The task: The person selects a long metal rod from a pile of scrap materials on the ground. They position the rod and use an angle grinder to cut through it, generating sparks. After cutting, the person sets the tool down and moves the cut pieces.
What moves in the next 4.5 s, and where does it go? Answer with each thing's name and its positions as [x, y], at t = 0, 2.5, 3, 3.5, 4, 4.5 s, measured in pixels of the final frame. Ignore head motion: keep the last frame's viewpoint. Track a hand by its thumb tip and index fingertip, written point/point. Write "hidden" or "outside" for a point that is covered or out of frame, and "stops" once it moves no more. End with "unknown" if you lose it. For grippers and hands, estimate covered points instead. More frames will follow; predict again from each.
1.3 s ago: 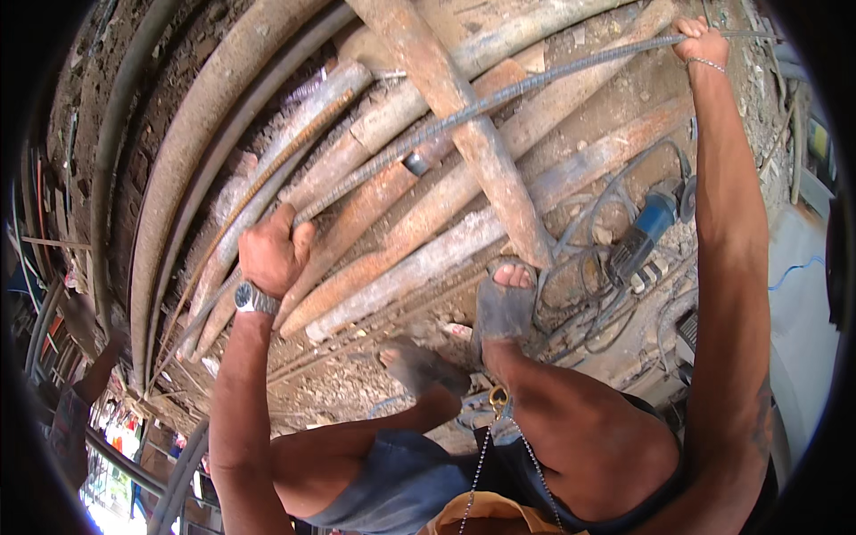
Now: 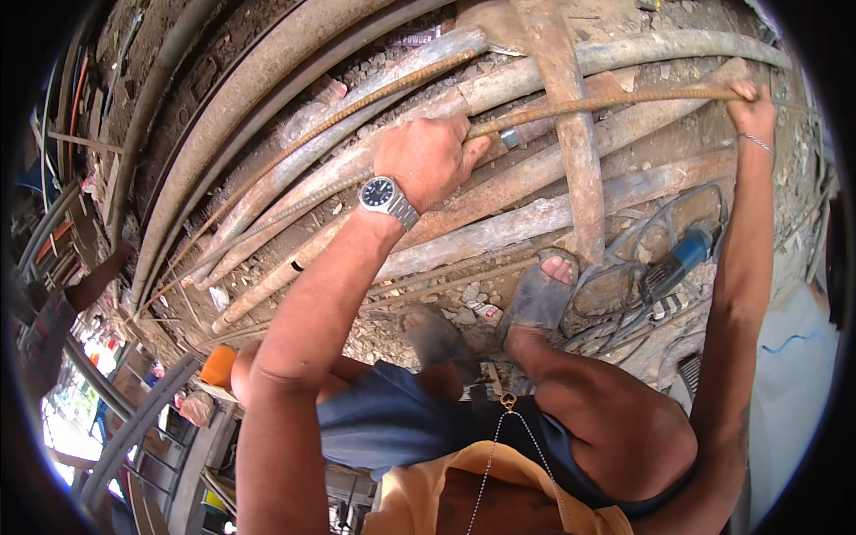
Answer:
rusty rebar rod: [515, 118] [521, 139] [567, 105] [697, 81] [693, 26] outside
long rebar remainder: hidden hidden [222, 308] [227, 314] [232, 321] [237, 327]
left hand: [487, 143]/[451, 143] [449, 170]/[421, 170] [287, 272]/[275, 263] [277, 271]/[263, 256] [242, 273]/[236, 271] [324, 295]/[319, 301]

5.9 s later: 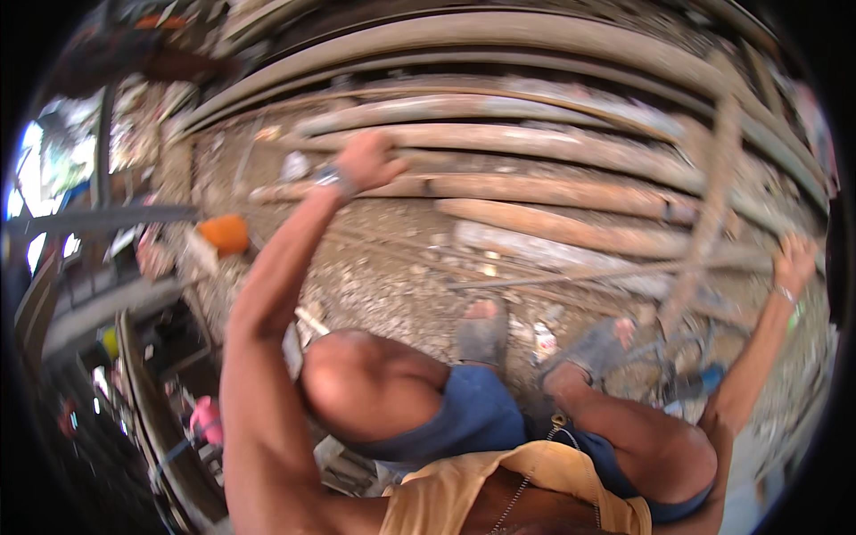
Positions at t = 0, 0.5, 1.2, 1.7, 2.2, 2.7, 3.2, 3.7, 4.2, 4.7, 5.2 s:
rusty rebar rod: [655, 269] [591, 239] [469, 168] [410, 181] [396, 241] [455, 265] [450, 262] [445, 268] [419, 250] stops
long rebar remainder: [314, 150] [429, 100] [429, 100] [429, 100] [429, 100] [429, 100] [429, 100] [429, 100] [429, 100] [429, 100] hidden
rusty rebar rod: hidden hidden hidden hidden hidden hidden hidden hidden [684, 436] [664, 444] [690, 473]
left hand: [413, 162]/[392, 157] [613, 134]/[609, 96] [418, 179]/[406, 178] [323, 193]/[316, 189] [261, 217]/[271, 208] [446, 269]/[454, 242] [420, 251]/[423, 236] [400, 242]/[405, 233] [530, 171]/[511, 153] [608, 237]/[581, 211] [608, 326]/[614, 312]
right hand: [810, 245]/[803, 249] [780, 209]/[767, 215] [770, 201]/[778, 198] [767, 227]/[768, 210] [560, 296]/[555, 279] [493, 305]/[489, 289] [780, 275]/[778, 276] [770, 408]/[757, 416] [583, 435]/[573, 444] [562, 440]/[567, 445] [559, 491]/[559, 492]

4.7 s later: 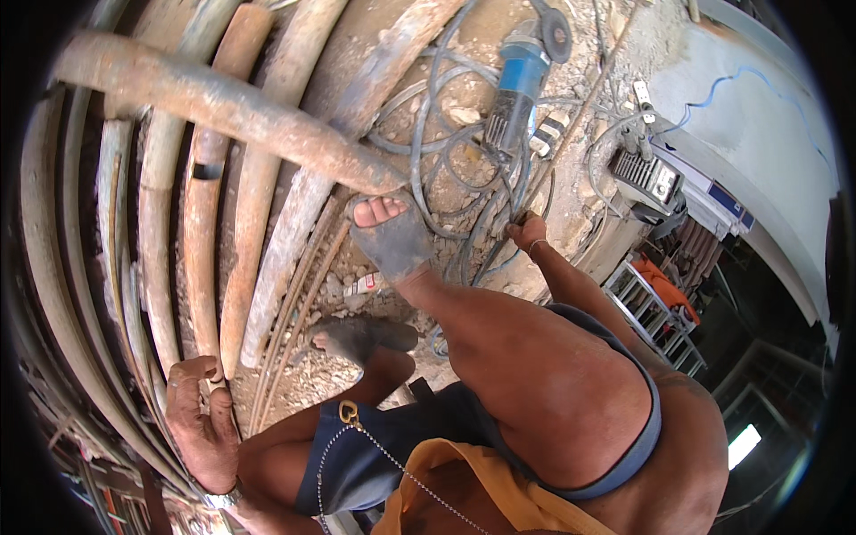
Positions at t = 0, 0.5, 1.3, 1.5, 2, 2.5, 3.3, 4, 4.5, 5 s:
rusty rebar rod: [575, 123] [632, 120] [657, 95] [633, 91] [542, 109] [323, 294] [301, 371] [279, 328] stops
left hand: [229, 384]/[211, 367] [314, 441]/[303, 418] [418, 402]/[412, 388] [446, 386]/[447, 366] [569, 428]/[575, 410] [316, 366]/[302, 360] [282, 442]/[280, 446] [369, 434]/[358, 426] [424, 443]/[419, 434] [536, 435]/[537, 416]
right hand: [509, 226]/[519, 220] [563, 258]/[565, 257] [643, 86]/[642, 90] [633, 72]/[628, 72] [535, 118]/[525, 118] [376, 430]/[356, 416] [466, 178]/[449, 148] [327, 333]/[317, 321] [457, 312]/[457, 310] [558, 180]/[554, 182]

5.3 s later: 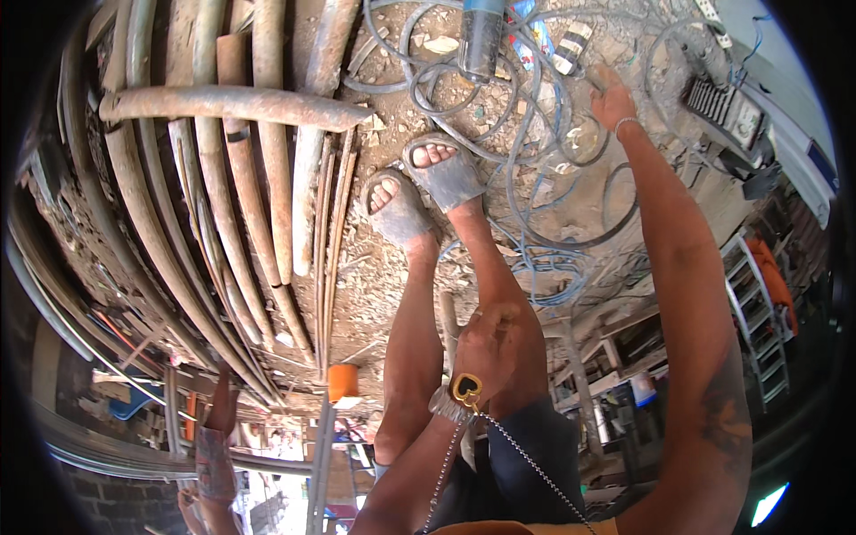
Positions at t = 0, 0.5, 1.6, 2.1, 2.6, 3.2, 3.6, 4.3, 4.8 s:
blue angle grinder: [483, 20] [483, 20] [483, 20] [483, 20] [531, 66] [649, 345] [645, 461] [598, 498] [544, 512]
white power strip: [571, 47] [571, 47] [551, 116] [596, 66] [596, 66] [596, 66] [596, 66] [596, 66] hidden
black plug with cord: [594, 80] [583, 132] [659, 249] [619, 209] stops
left hand: [512, 328]/[515, 308] [542, 134]/[527, 112] [607, 95]/[564, 78] [432, 388]/[429, 347] [431, 415]/[411, 389] [349, 416]/[341, 393] [316, 394]/[305, 370] [335, 386]/[326, 368] [632, 479]/[634, 474]
right hand: [594, 85]/[600, 70] [589, 158]/[591, 151] [651, 266]/[640, 258] [491, 132]/[503, 129] [503, 136]/[482, 126] [588, 397]/[573, 376] [606, 484]/[601, 465] [580, 502]/[576, 487] outside/[513, 527]

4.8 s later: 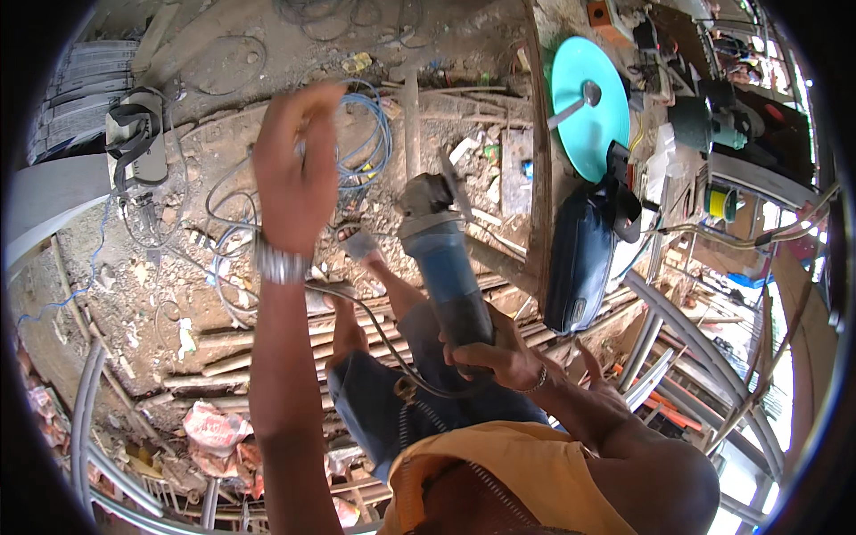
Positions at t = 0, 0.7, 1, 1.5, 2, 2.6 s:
blue angle grinder: [445, 267] [618, 249] [604, 244] [583, 185] [577, 147] [535, 214]
turquoise plate with spoon: [590, 107] [595, 112] [621, 84] stops
left hand: [325, 114]/[331, 90] [552, 85]/[553, 63] [567, 109]/[562, 96] [450, 112]/[445, 115] [303, 381]/[301, 380] [347, 382]/[349, 384]
right hand: [461, 352]/[452, 324] [582, 308]/[588, 284] [573, 314]/[575, 289] [562, 263]/[570, 235] [554, 204]/[591, 186] [416, 301]/[410, 260]

